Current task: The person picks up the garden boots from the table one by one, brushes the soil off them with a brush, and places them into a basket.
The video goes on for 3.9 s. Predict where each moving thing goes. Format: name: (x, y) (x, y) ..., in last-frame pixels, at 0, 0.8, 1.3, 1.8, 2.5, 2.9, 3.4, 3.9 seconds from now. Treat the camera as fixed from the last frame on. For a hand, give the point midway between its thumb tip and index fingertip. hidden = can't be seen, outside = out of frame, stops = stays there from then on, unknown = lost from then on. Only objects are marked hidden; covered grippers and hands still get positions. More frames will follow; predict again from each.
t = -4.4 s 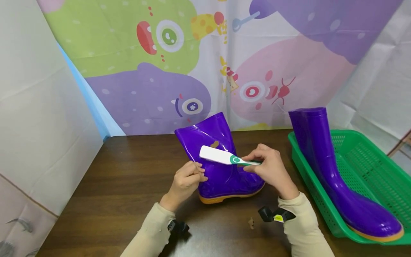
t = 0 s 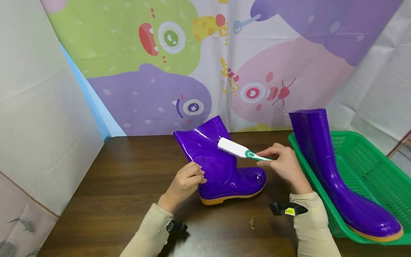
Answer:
purple rubber boot: (218, 167) (215, 167) (215, 165) (217, 161) (212, 150) (211, 139) (218, 126) (244, 109)
white and green brush: (244, 152) (259, 152) (263, 149) (266, 142) (260, 147) (262, 162) (277, 182) (275, 192)
left hand: (203, 175) (200, 174) (203, 172) (206, 161) (205, 147) (205, 134) (220, 117) (244, 91)
right hand: (253, 157) (267, 157) (271, 155) (273, 150) (268, 156) (270, 169) (283, 190) (281, 200)

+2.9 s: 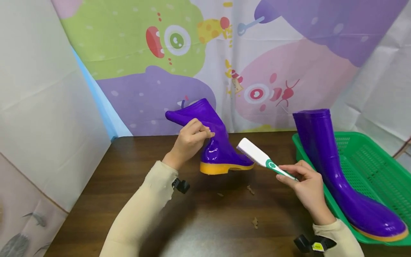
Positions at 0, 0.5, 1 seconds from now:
purple rubber boot: (215, 139) (222, 126) (248, 109)
white and green brush: (266, 161) (280, 182) (278, 192)
left hand: (210, 134) (224, 117) (248, 91)
right hand: (274, 169) (287, 190) (284, 199)

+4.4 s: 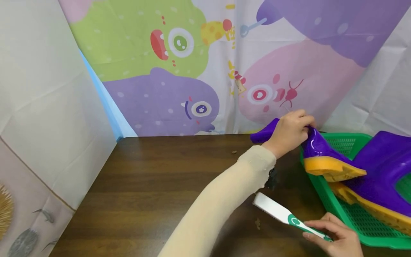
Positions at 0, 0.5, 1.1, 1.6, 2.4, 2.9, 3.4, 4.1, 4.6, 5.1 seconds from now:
purple rubber boot: (316, 144) (332, 139) (310, 153) (310, 154) (310, 160) (314, 153) (361, 152) (358, 170) (355, 170) (354, 170)
white and green brush: (288, 218) (290, 218) (289, 219) (289, 225) (289, 226) (289, 228) (288, 230) (297, 232) (293, 219) (280, 193)
left hand: (304, 127) (319, 119) (286, 136) (288, 143) (284, 159) (296, 147) (349, 147) (337, 170) (293, 159) (246, 149)
right hand: (297, 223) (299, 223) (297, 223) (297, 229) (297, 229) (297, 231) (297, 232) (306, 233) (302, 220) (287, 197)

